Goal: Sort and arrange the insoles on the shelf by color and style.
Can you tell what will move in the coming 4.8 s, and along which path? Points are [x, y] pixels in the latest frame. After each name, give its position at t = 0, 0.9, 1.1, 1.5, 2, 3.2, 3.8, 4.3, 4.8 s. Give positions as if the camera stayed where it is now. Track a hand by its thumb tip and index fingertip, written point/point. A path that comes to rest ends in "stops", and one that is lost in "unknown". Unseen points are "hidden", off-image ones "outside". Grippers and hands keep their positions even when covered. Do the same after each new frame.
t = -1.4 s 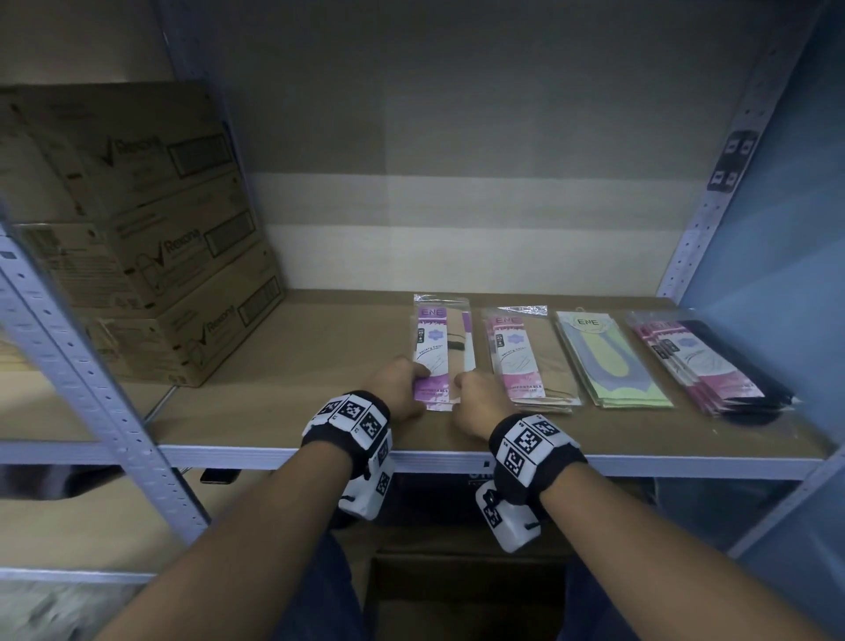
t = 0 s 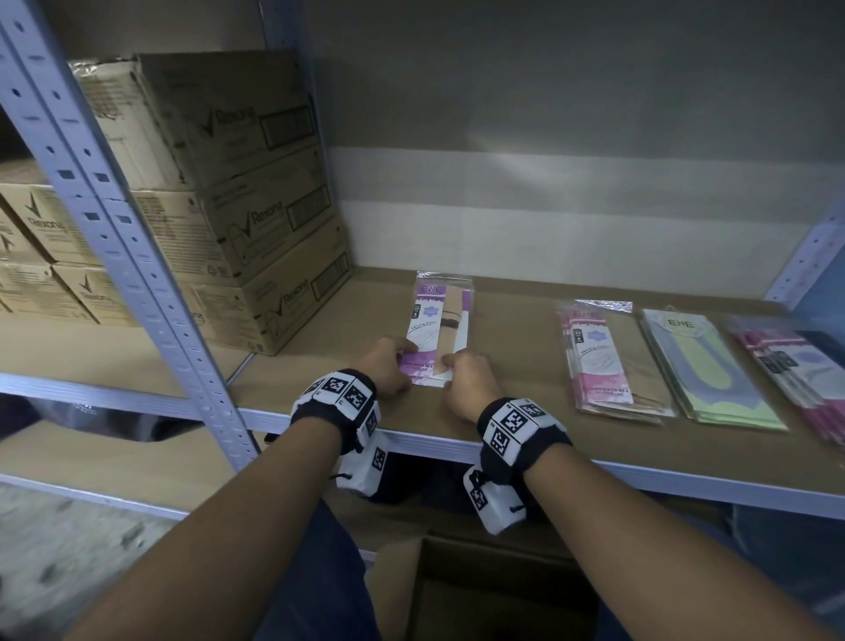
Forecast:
pink-labeled beige insole packs: [611, 359] [611, 359] [615, 356] [614, 353] [602, 349] [543, 334] stops
left hand: [408, 382]/[413, 352] [569, 398]/[572, 350] [596, 415]/[600, 363] [597, 409]/[603, 372] [588, 408]/[590, 368] [528, 383]/[525, 338] [673, 392]/[668, 346] [717, 424]/[700, 376] [698, 411]/[696, 374]
right hand: [456, 383]/[441, 367] [621, 405]/[619, 363] [643, 420]/[633, 378] [645, 421]/[629, 382] [631, 415]/[616, 377] [568, 391]/[566, 347] [729, 410]/[727, 373] [751, 433]/[747, 395] [743, 427]/[742, 390]

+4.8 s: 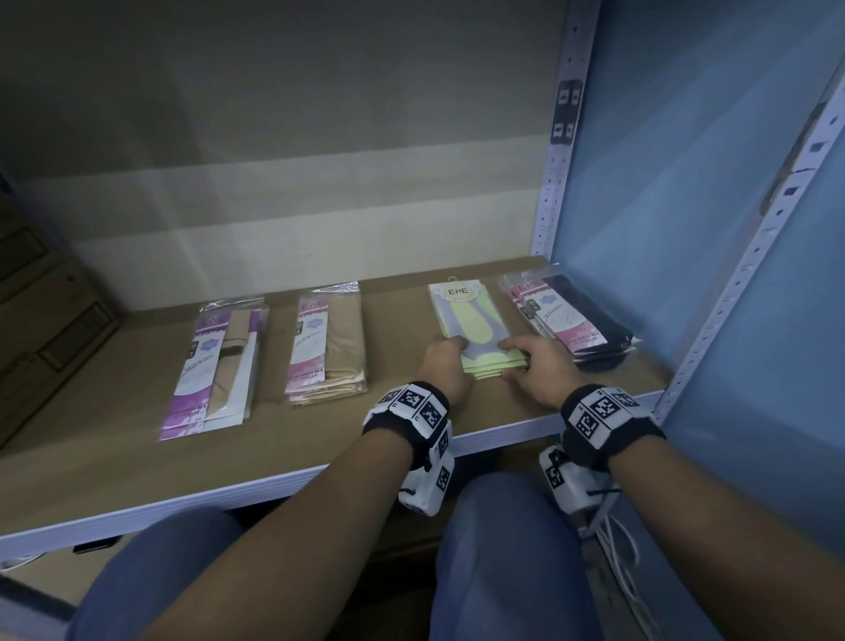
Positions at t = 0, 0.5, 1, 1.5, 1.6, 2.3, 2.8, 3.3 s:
green and gray insole packs: [474, 325] [438, 325] [426, 324] [427, 322] [427, 321] [433, 326] stops
left hand: [467, 373]/[464, 339] [429, 375]/[426, 341] [412, 374]/[412, 340] [430, 365]/[421, 327] [451, 359]/[437, 320] [580, 372]/[572, 333] [574, 365]/[574, 344] [565, 361]/[562, 340]
right hand: [504, 375]/[500, 344] [467, 374]/[466, 344] [452, 373]/[450, 344] [471, 361]/[472, 325] [489, 350]/[491, 317] [624, 378]/[610, 329] [611, 374]/[608, 341] [595, 371]/[594, 339]

